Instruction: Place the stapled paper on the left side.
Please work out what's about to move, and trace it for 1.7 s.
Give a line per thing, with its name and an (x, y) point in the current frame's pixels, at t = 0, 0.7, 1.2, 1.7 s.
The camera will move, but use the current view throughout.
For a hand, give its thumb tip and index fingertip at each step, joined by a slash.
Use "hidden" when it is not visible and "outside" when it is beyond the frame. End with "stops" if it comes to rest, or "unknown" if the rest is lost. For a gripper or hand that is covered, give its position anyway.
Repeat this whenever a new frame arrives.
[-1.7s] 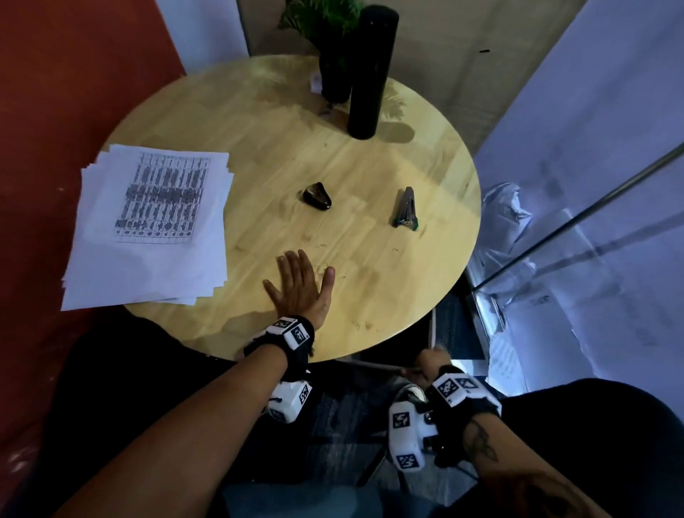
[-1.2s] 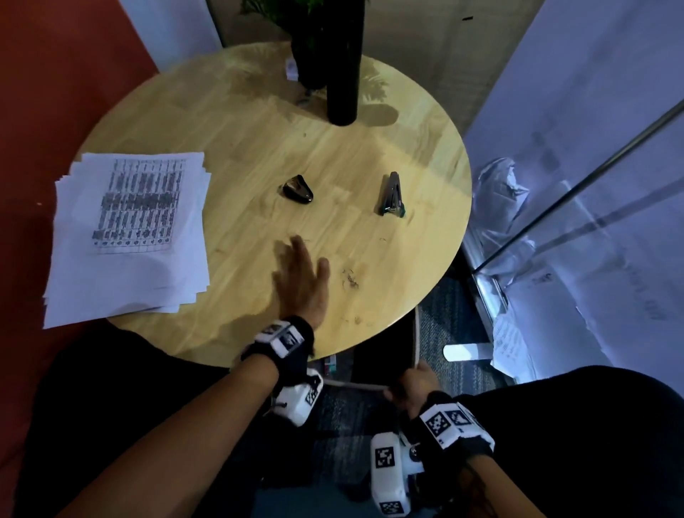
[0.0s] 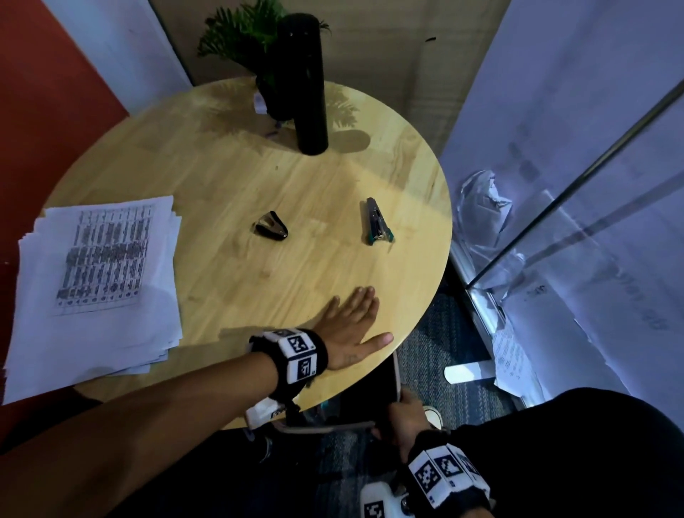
dark waste bin with light rim: (355, 399) (368, 397) (380, 399) (384, 390)
left hand: (389, 335)/(375, 297) (317, 306)/(296, 281) (385, 386)/(382, 329) (355, 367)/(321, 326)
right hand: (386, 411)/(374, 396) (399, 414)/(395, 400) (405, 417)/(405, 402) (415, 421)/(412, 400)

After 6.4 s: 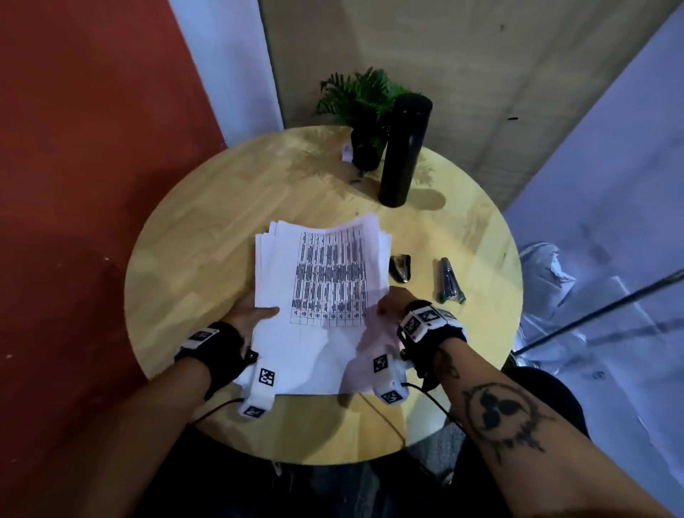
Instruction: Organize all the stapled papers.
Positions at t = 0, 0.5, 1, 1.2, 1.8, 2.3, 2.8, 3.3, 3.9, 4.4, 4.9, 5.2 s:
stack of printed papers: (324, 307) (328, 247) (332, 252) (330, 261) (331, 261) (332, 263) (326, 275) (332, 279) (320, 275) (313, 289) (319, 282) (310, 277)
left hand: (280, 310)/(276, 293) (281, 245)/(248, 220) (269, 262)/(258, 234) (268, 272)/(263, 240) (267, 276)/(257, 233) (284, 268)/(253, 239) (228, 175)/(221, 204) (235, 186)/(228, 199) (267, 280)/(243, 260) (232, 205)/(229, 224) (251, 300)/(240, 291) (241, 289)/(230, 276)
right hand: (377, 308)/(378, 299) (388, 277)/(402, 263) (392, 280)/(400, 248) (394, 278)/(401, 238) (380, 276)/(402, 240) (389, 283)/(408, 250) (381, 255)/(414, 177) (389, 254)/(444, 188) (383, 292)/(392, 274) (374, 268)/(377, 213) (376, 293)/(385, 270) (369, 292)/(385, 276)

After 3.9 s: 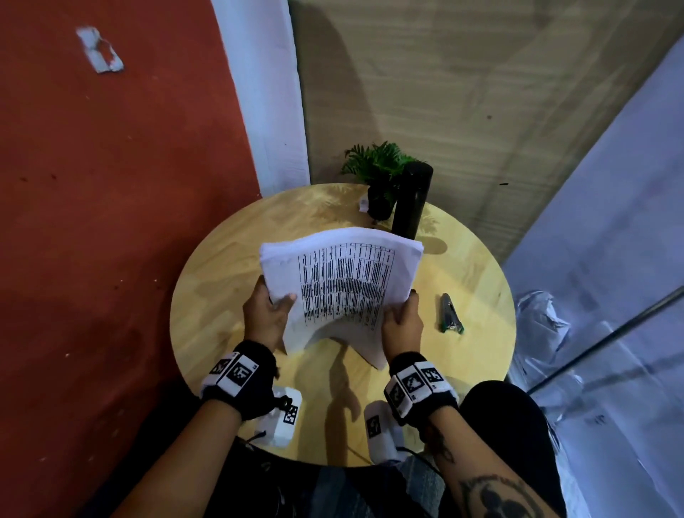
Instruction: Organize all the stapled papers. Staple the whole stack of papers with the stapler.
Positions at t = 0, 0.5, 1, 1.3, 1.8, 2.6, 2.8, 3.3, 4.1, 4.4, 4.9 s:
stack of printed papers: (341, 293) (337, 297) (340, 299) (332, 295) (326, 346) (333, 361) (328, 362) (335, 293) (345, 307) (346, 309) (347, 317)
small grey stapler: (450, 314) (450, 314) (450, 314) (450, 314) (450, 314) (447, 301) (421, 305) (410, 274) (418, 321) (422, 320) (433, 300)
left hand: (299, 293)/(281, 278) (285, 230)/(279, 245) (283, 311)/(274, 304) (277, 300)/(268, 290) (278, 345)/(278, 339) (286, 358)/(287, 352) (282, 357)/(281, 349) (282, 305)/(281, 294) (271, 286)/(270, 279) (272, 279)/(268, 281) (261, 265)/(276, 286)
right hand: (391, 310)/(399, 296) (385, 283)/(388, 242) (386, 306)/(393, 292) (380, 309)/(393, 298) (384, 326)/(382, 324) (448, 292)/(444, 298) (410, 300)/(414, 300) (391, 275)/(397, 284) (404, 310)/(409, 318) (404, 309)/(411, 318) (412, 287)/(424, 298)

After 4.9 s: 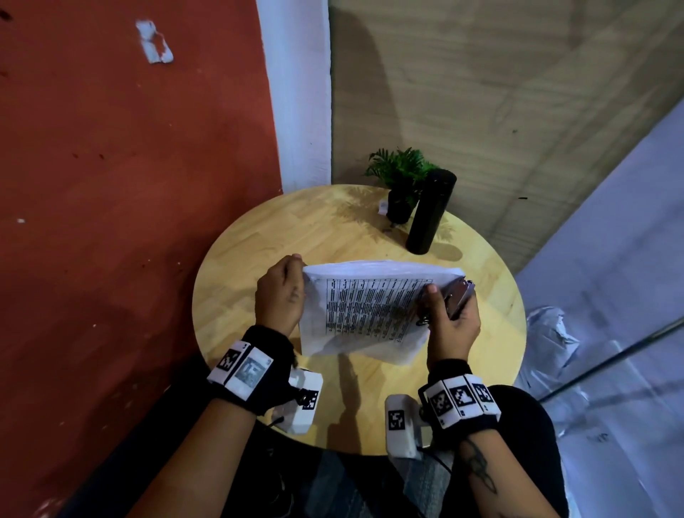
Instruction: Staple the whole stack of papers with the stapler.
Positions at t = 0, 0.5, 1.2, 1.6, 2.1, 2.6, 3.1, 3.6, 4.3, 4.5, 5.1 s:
stack of printed papers: (370, 309) (370, 306) (376, 303) (374, 305) (374, 300) (370, 293) (378, 303) (370, 317) (370, 318) (373, 308) (362, 340)
small grey stapler: (454, 298) (453, 297) (314, 236) (317, 243) (289, 254) (299, 242) (307, 250) (493, 316) (456, 310) (464, 293) (421, 320)
left hand: (294, 252)/(304, 274) (297, 271)/(298, 273) (298, 281)/(304, 277) (296, 278)/(301, 277) (303, 288)/(306, 274) (313, 284)/(323, 265) (323, 292)/(327, 268) (319, 293)/(320, 292) (319, 280)/(322, 274) (316, 246)/(322, 235) (331, 281)/(325, 283)
right hand: (433, 286)/(444, 297) (438, 281)/(444, 289) (314, 231)/(323, 237) (316, 239)/(327, 243) (283, 245)/(304, 253) (285, 233)/(308, 247) (296, 240)/(312, 252) (489, 299)/(491, 296) (428, 314)/(432, 304) (435, 294)/(446, 289) (403, 312)/(414, 316)

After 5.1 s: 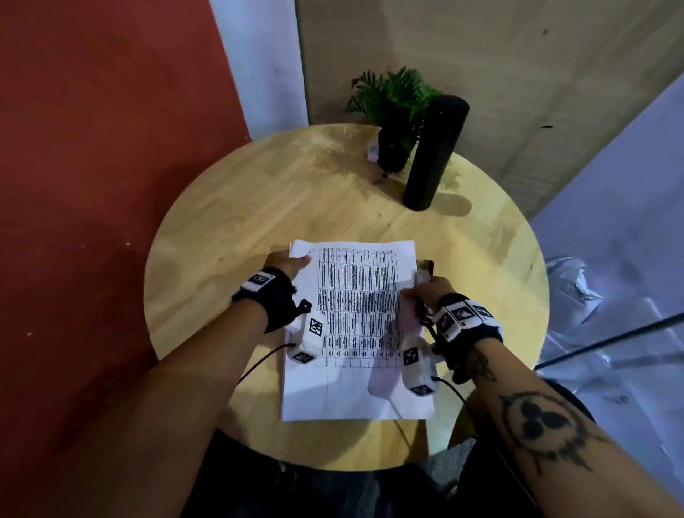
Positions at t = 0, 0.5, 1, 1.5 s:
left hand: (312, 257)/(306, 258) (301, 303)/(285, 281) (313, 312)/(300, 268) (326, 360)/(330, 302)
right hand: (402, 290)/(415, 292) (408, 318)/(414, 320) (411, 306)/(420, 306) (352, 271)/(367, 260)

